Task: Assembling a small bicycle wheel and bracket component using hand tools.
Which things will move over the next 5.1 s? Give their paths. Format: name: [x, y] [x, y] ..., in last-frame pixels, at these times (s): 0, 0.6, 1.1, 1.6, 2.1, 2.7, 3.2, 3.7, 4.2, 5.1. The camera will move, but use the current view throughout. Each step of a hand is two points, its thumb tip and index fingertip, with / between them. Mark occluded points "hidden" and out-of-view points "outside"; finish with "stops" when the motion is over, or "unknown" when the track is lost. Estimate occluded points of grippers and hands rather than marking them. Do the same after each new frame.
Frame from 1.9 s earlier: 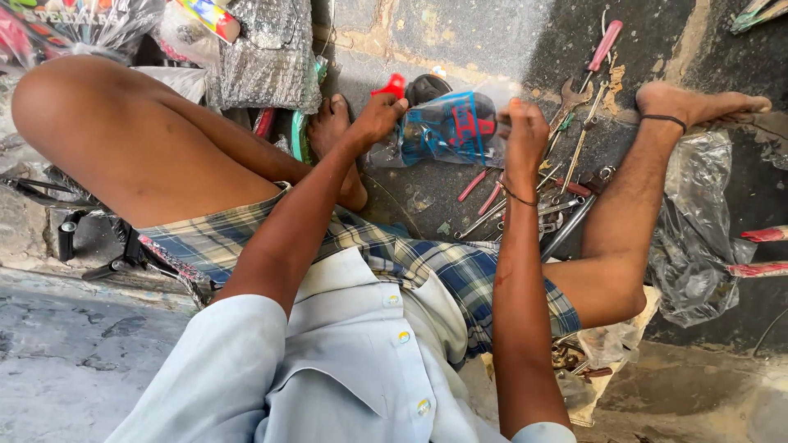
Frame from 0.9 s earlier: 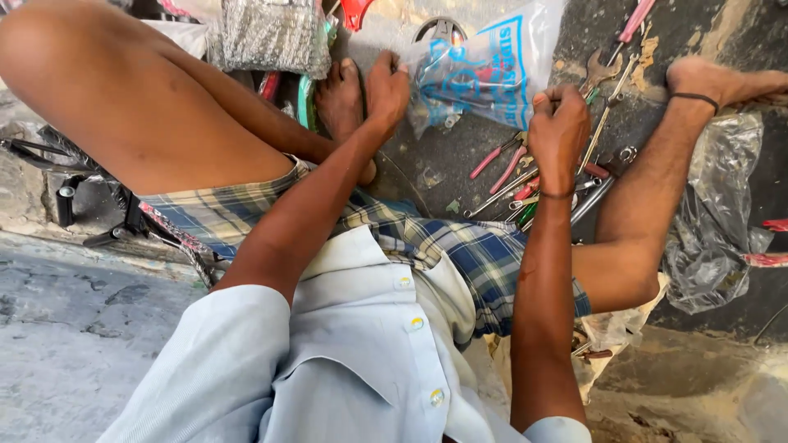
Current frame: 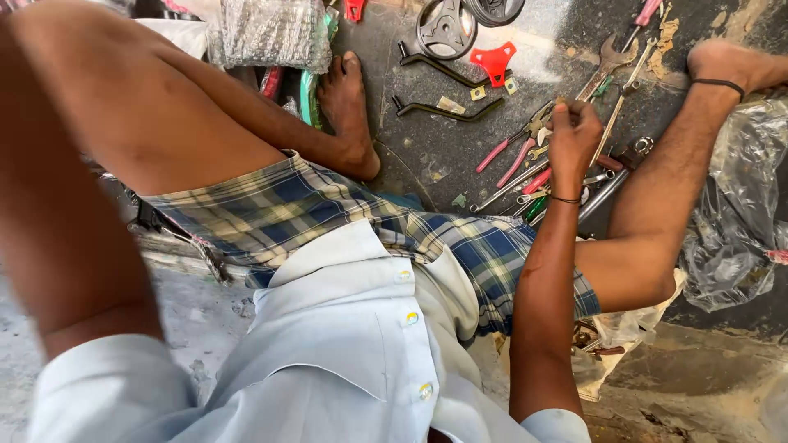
small clear hardware packet: [452, 106] [452, 106] [469, 122] [511, 220] [550, 251] [535, 236] [528, 183] [472, 148] [471, 194] [471, 194]
left hand: [384, 5]/[387, 3] [342, 65]/[331, 46] [288, 94]/[244, 43] [505, 222]/[507, 220] [522, 249]/[523, 239] [523, 235]/[506, 236] [521, 179]/[511, 187] [457, 109]/[461, 119] [458, 96]/[455, 110] [434, 37]/outside
right hand: [561, 108]/[562, 109] [457, 141]/[457, 124] [469, 129]/[474, 129] [530, 232]/[564, 204] [536, 248]/[575, 224] [528, 246]/[550, 224] [510, 201]/[514, 198] [468, 160]/[468, 155] [488, 127]/[486, 125] [482, 161]/[494, 163]

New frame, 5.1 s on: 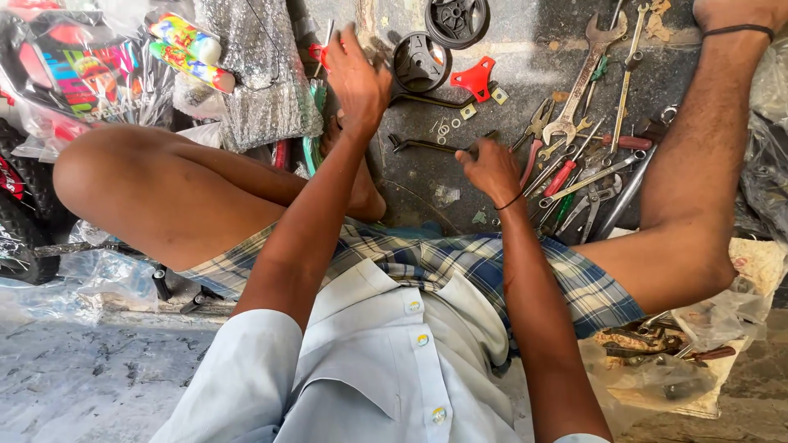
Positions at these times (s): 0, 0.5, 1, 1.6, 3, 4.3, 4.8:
black plastic training wheel: [457, 17] [457, 17] [457, 17] [457, 17] [457, 17] [475, 141] [488, 151]
bent black metal bracket: [437, 145] [437, 145] [437, 150] [370, 153] [400, 177] [414, 164] [417, 178]
left hand: [380, 56]/[346, 23] [436, 73]/[384, 21] [430, 139]/[428, 150] [373, 148]/[359, 119] [410, 200]/[416, 165] [421, 183]/[420, 161] [424, 198]/[422, 172]
right hand: [457, 155]/[472, 155] [464, 147]/[460, 132] [457, 134]/[461, 129] [451, 133]/[459, 129] [424, 178]/[430, 155] [504, 122]/[484, 123] [504, 145]/[485, 124]

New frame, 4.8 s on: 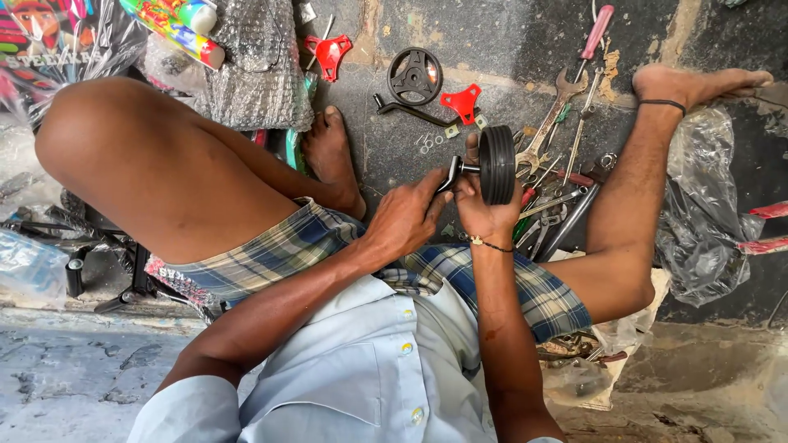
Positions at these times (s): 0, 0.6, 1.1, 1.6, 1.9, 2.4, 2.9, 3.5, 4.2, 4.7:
black plastic training wheel: [496, 165] [458, 162] [431, 139] [436, 146] [452, 157] [454, 164] [385, 110] [428, 151] [450, 173] [453, 178]
bent black metal bracket: [448, 177] [429, 190] [373, 247] [374, 256] [376, 261] [372, 240] [368, 217] hidden hidden hidden
small metal washer: hidden hidden hidden [478, 138] [464, 159] [460, 167] [385, 110] [430, 150] [456, 175] [459, 180]
left hand: [448, 197]/[447, 172] [444, 199]/[447, 174] [416, 171]/[420, 163] [445, 180]/[431, 155] [458, 197]/[444, 160] [458, 202]/[444, 177] [391, 145]/[397, 137] [429, 178]/[423, 168] [457, 218]/[440, 182] [461, 223]/[436, 191]
right hand: [511, 162]/[498, 140] [519, 169]/[499, 143] [433, 158]/[438, 143] [476, 135]/[476, 129] [466, 161]/[467, 156] [474, 180]/[466, 167] [453, 150]/[455, 137] [446, 139]/[457, 121] [464, 189]/[471, 185] [464, 194]/[468, 188]

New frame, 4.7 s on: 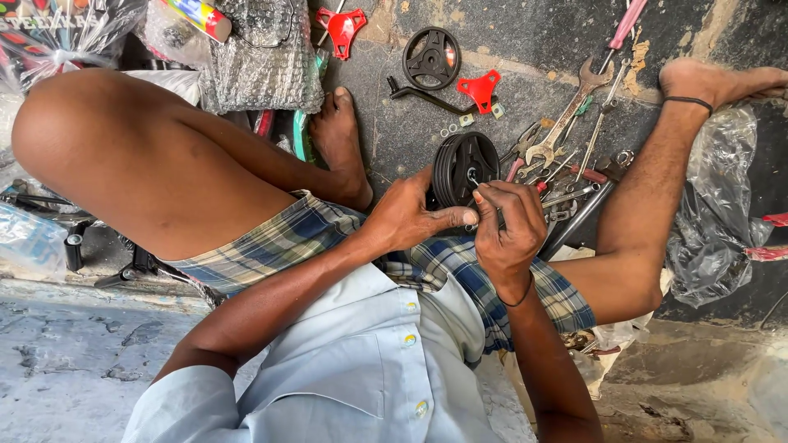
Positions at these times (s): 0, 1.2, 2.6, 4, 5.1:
black plastic training wheel: [467, 172] [475, 172] [563, 229] [529, 159] [422, 257]
bent black metal bracket: hidden hidden [455, 193] [424, 199] [324, 281]
small metal washer: [473, 176] [480, 172] [558, 233] [527, 162] [423, 258]
metal cotter pin: [475, 182] [483, 170] [562, 232] [535, 159] [429, 255]
pink-handled pliers: [521, 148] [519, 149] [723, 227] [502, 128] [502, 128]
left hand: [474, 222]/[447, 184] [467, 189]/[460, 199] [549, 255]/[545, 227] [518, 174]/[507, 170] [416, 270]/[413, 265]
right hand: [478, 191]/[483, 186] [530, 146]/[531, 144] [611, 249]/[635, 222] [526, 171]/[537, 177] [526, 165]/[575, 156]

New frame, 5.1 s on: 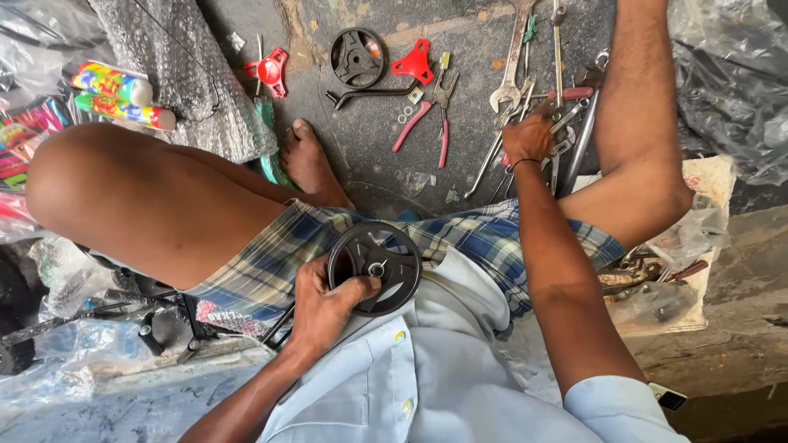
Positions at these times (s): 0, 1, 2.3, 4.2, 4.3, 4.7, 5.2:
black plastic training wheel: [374, 268] [377, 259] [378, 175] [461, 235] [463, 235] [466, 243] [454, 227]
bent black metal bracket: [281, 322] [282, 330] [292, 266] [328, 260] [330, 259] [329, 263] [331, 274]
small metal washer: [376, 269] [379, 259] [380, 178] [462, 239] [464, 239] [467, 247] [457, 227]
metal cotter pin: [380, 265] [383, 253] [384, 172] [471, 234] [473, 234] [476, 243] [463, 221]
long pink-handled screwdriver: hidden [547, 7] [509, 328] hidden hidden hidden hidden
left hand: [368, 283]/[371, 278] [367, 270]/[366, 273] [372, 198]/[381, 183] [449, 258]/[438, 241] [448, 257]/[437, 243] [450, 265]/[439, 250] [442, 242]/[440, 232]
right hand: [512, 123]/[560, 91] [572, 43]/[571, 39] [556, 398]/[571, 340] unknown

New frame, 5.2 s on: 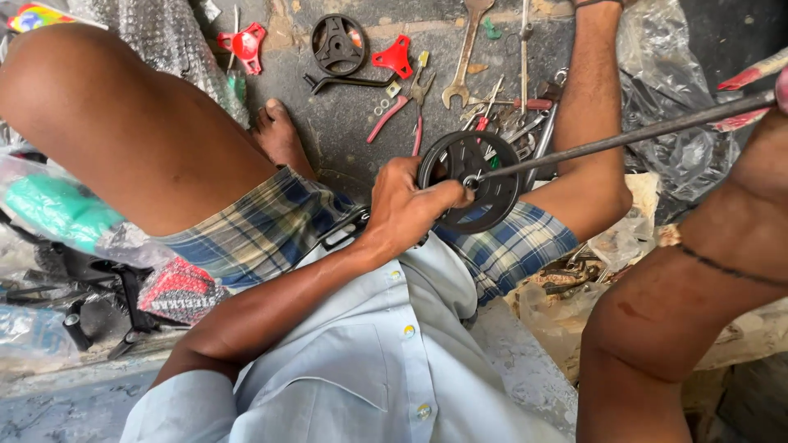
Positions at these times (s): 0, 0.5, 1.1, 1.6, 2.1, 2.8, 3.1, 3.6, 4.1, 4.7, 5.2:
black plastic training wheel: [469, 182] [410, 38] outside outside outside outside [423, 16] [439, 16] [450, 48] [458, 61] [467, 89]
bent black metal bracket: [346, 230] [224, 99] [253, 90] [270, 87] [268, 48] [268, 51] [259, 37] [287, 28] [282, 25] [325, 40] [333, 42]
small metal washer: [472, 182] [442, 109] outside outside hidden hidden hidden hidden hidden hidden hidden
metal cotter pin: [478, 176] [449, 101] outside outside outside hidden hidden hidden hidden [460, 73] [466, 105]
pink-handled pliers: [409, 105] [409, 105] [399, 125] [419, 137] [470, 98] [460, 84] [473, 72] [466, 128] [462, 142] [465, 183] [482, 183]
long pink-handled screwdriver: hidden [528, 55] [474, 73] [474, 73] [474, 73] [474, 73] [474, 73] [474, 73] [474, 73] hidden hidden
left hand: [460, 194]/[453, 191] [405, 81]/[375, 59] [381, 11]/[371, 28] [392, 5]/[387, 23] [419, 20]/outside [425, 34]/outside [419, 43]/[389, 19] [429, 51]/[406, 0] [436, 77]/[416, 36] [443, 104]/[444, 44] [449, 145]/[448, 72]

